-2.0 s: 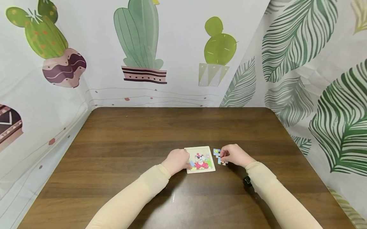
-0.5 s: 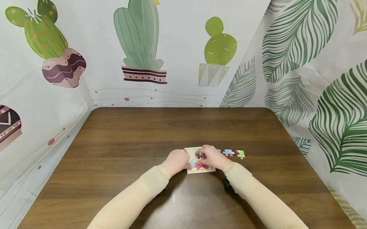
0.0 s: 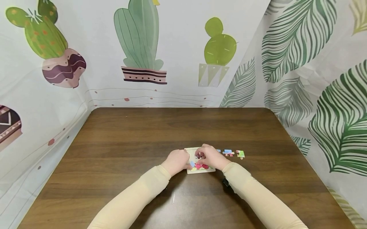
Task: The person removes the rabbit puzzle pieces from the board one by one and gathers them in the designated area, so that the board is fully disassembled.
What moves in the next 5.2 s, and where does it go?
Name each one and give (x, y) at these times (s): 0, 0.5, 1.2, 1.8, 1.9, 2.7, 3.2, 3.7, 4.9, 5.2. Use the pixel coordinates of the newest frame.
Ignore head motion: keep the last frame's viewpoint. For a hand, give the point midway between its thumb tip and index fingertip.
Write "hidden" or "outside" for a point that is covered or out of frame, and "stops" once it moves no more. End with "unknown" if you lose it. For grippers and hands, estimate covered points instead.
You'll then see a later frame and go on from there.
rabbit face puzzle piece: (199, 158) (200, 158) (201, 158) (201, 158) (201, 158) (202, 156) (217, 158) (233, 164) (233, 167) (233, 167)
right hand: (197, 161) (198, 160) (198, 157) (199, 154) (199, 154) (202, 151) (217, 152) (233, 158) (223, 156) (212, 156)

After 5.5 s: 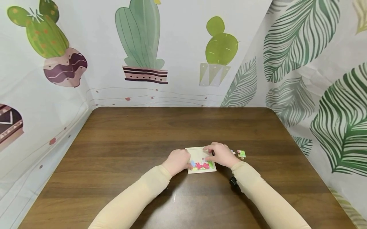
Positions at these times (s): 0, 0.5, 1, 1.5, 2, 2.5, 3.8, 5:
white and pale green puzzle piece: (206, 158) (206, 159) (206, 159) (208, 160) (222, 159) (238, 161) (247, 165) (248, 165)
right hand: (205, 156) (205, 160) (206, 160) (210, 158) (223, 157) (240, 159) (248, 163) (209, 160)

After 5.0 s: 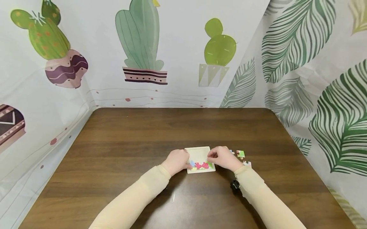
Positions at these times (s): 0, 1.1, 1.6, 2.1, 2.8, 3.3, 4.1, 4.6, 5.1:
blue and yellow corner puzzle piece: (193, 166) (193, 166) (192, 165) (192, 165) (216, 168) (226, 174) stops
right hand: (208, 160) (193, 165) (194, 164) (193, 161) (217, 164) (226, 170) (226, 169) (215, 165) (198, 165)

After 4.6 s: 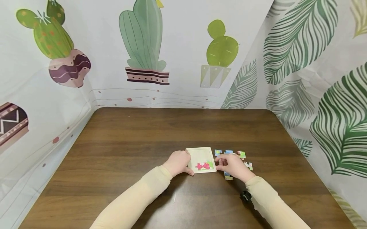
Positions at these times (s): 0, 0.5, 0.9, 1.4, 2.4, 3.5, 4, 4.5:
red puzzle piece: (201, 167) (201, 167) (200, 166) (199, 166) (201, 165) (233, 167) (244, 174) (242, 173)
right hand: (217, 166) (200, 165) (199, 166) (200, 167) (202, 162) (232, 164) (242, 171) (241, 171)

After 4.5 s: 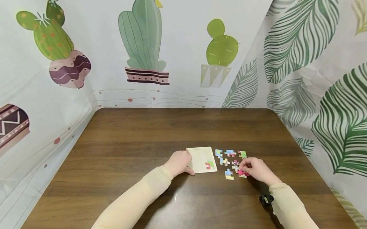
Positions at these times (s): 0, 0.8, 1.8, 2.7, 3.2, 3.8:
green and red corner puzzle piece: (209, 165) (209, 165) (209, 163) (211, 165) (224, 166) (245, 170)
right hand: (241, 171) (228, 164) (208, 164) (210, 161) (224, 161) (244, 165)

